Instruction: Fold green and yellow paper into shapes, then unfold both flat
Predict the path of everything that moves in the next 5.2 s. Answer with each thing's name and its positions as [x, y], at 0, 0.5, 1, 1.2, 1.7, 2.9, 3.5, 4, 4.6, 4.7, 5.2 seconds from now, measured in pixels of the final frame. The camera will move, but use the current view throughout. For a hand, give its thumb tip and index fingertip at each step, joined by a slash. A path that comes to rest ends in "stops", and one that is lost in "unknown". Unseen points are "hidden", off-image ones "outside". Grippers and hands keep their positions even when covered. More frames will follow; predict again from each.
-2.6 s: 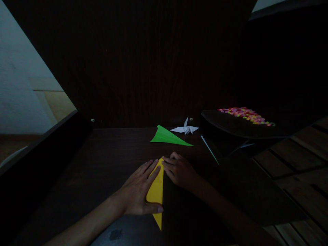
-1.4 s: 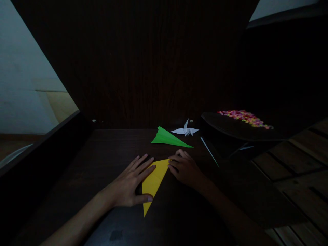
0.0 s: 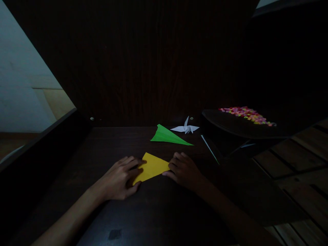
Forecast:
yellow folded paper: [151, 167] [150, 163] [150, 158] [149, 156] [149, 154] [151, 157] [149, 165] [150, 163] [155, 154] stops
left hand: [138, 182]/[144, 174] [138, 173]/[144, 165] [134, 172]/[143, 164] [132, 170]/[137, 170] [131, 164]/[138, 158] [131, 165]/[143, 158] [130, 170]/[141, 168] [133, 166]/[146, 157] [137, 160]/[136, 157] [138, 160]/[138, 160] [141, 163]/[143, 161]
right hand: [164, 174]/[169, 169] [164, 169]/[167, 169] [166, 167]/[161, 160] [167, 165]/[162, 164] [169, 162]/[163, 158] [169, 165]/[159, 159] [163, 177]/[155, 171] [170, 164]/[162, 160] [178, 155]/[176, 153] [178, 155]/[176, 152] [174, 161]/[171, 158]

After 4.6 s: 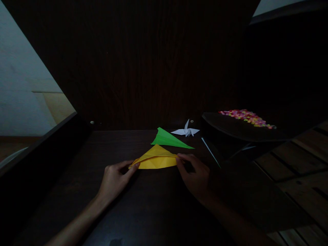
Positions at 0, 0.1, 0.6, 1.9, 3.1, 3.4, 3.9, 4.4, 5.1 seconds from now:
yellow folded paper: [156, 159] [156, 158] [156, 158] [157, 164] [154, 165] [153, 169] [153, 171] [155, 179] [156, 182]
left hand: [138, 164]/[137, 162] [138, 164]/[138, 164] [142, 168]/[144, 165] [156, 189]/[160, 177] [151, 175]/[154, 172] [153, 176]/[155, 177] [152, 178]/[155, 177] [154, 183]/[156, 180] [156, 184]/[160, 182]
right hand: [180, 159]/[177, 157] [180, 159]/[177, 156] [175, 165]/[172, 162] [157, 190]/[149, 183] [159, 172]/[161, 170] [160, 173]/[161, 175] [161, 170]/[161, 180] [158, 178]/[155, 175] [160, 174]/[156, 176]

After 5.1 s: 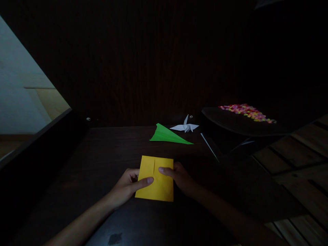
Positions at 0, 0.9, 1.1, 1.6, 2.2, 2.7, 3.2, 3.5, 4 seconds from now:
yellow folded paper: [155, 178] [152, 158] [150, 158] [151, 160] [152, 163] [150, 160] [152, 163] stops
left hand: [154, 181]/[159, 178] [152, 178]/[153, 169] [152, 178]/[153, 169] [152, 174]/[154, 171] [152, 173]/[152, 178] [152, 173]/[153, 177] [143, 163]/[141, 156] [140, 165]/[137, 160] [138, 166]/[139, 159]
right hand: [159, 170]/[155, 173] [161, 165]/[163, 152] [162, 161]/[161, 156] [164, 158]/[162, 161] [164, 156]/[164, 164] [164, 160]/[162, 160] [165, 161]/[161, 158] [167, 160]/[168, 157] [170, 163]/[168, 159]

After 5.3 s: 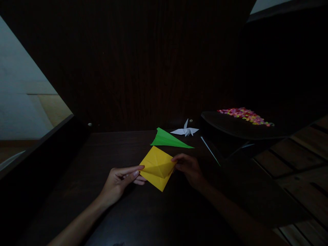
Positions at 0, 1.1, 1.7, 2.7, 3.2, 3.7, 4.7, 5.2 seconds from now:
yellow folded paper: [157, 168] [156, 168] [152, 173] [152, 180] [154, 184] [155, 183] [151, 185] [151, 187]
left hand: [141, 173]/[145, 167] [141, 174]/[142, 165] [145, 171]/[145, 160] [149, 175]/[147, 157] [151, 179]/[151, 162] [151, 179]/[152, 162] [148, 180]/[147, 157] [153, 178]/[149, 160]
right hand: [174, 165]/[172, 162] [174, 166]/[174, 166] [169, 171]/[171, 173] [166, 173]/[164, 168] [164, 175]/[162, 170] [164, 173]/[162, 170] [163, 174]/[160, 169] [161, 175]/[158, 170]

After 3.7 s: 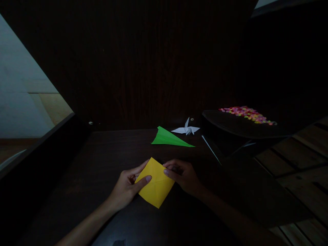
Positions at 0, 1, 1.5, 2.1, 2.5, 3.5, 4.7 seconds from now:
yellow folded paper: [155, 182] [152, 183] [151, 186] [152, 187] [153, 189] [163, 192] [160, 179]
left hand: [152, 177]/[152, 160] [149, 178]/[148, 156] [154, 177]/[150, 158] [152, 175]/[150, 169] [152, 176]/[151, 171] [154, 179]/[156, 176] [153, 176]/[161, 174]
right hand: [164, 172]/[163, 169] [163, 173]/[161, 167] [162, 174]/[159, 169] [161, 173]/[160, 169] [162, 172]/[161, 171] [165, 167]/[166, 165] [161, 179]/[159, 173]

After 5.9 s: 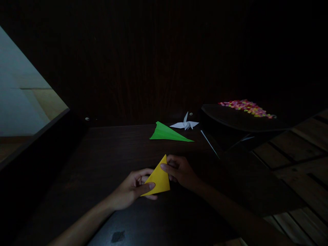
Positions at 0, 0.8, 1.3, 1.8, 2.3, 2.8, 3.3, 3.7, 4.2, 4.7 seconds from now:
yellow folded paper: [159, 179] [156, 183] [155, 185] [156, 185] [159, 174] [158, 176] [155, 163] [153, 163] [151, 165] [152, 166]
left hand: [158, 187]/[162, 178] [158, 177]/[164, 186] [159, 183]/[159, 192] [160, 189]/[158, 194] [155, 177]/[157, 186] [156, 179]/[158, 181] [144, 161]/[146, 162] [143, 160]/[144, 163] [141, 157]/[142, 164] [140, 159]/[142, 162]
right hand: [160, 165]/[164, 170] [159, 165]/[161, 173] [159, 165]/[159, 171] [160, 162]/[161, 169] [166, 154]/[166, 160] [161, 162]/[162, 166] [166, 155]/[161, 158] [166, 153]/[163, 161] [165, 156]/[162, 164] [165, 156]/[162, 163]

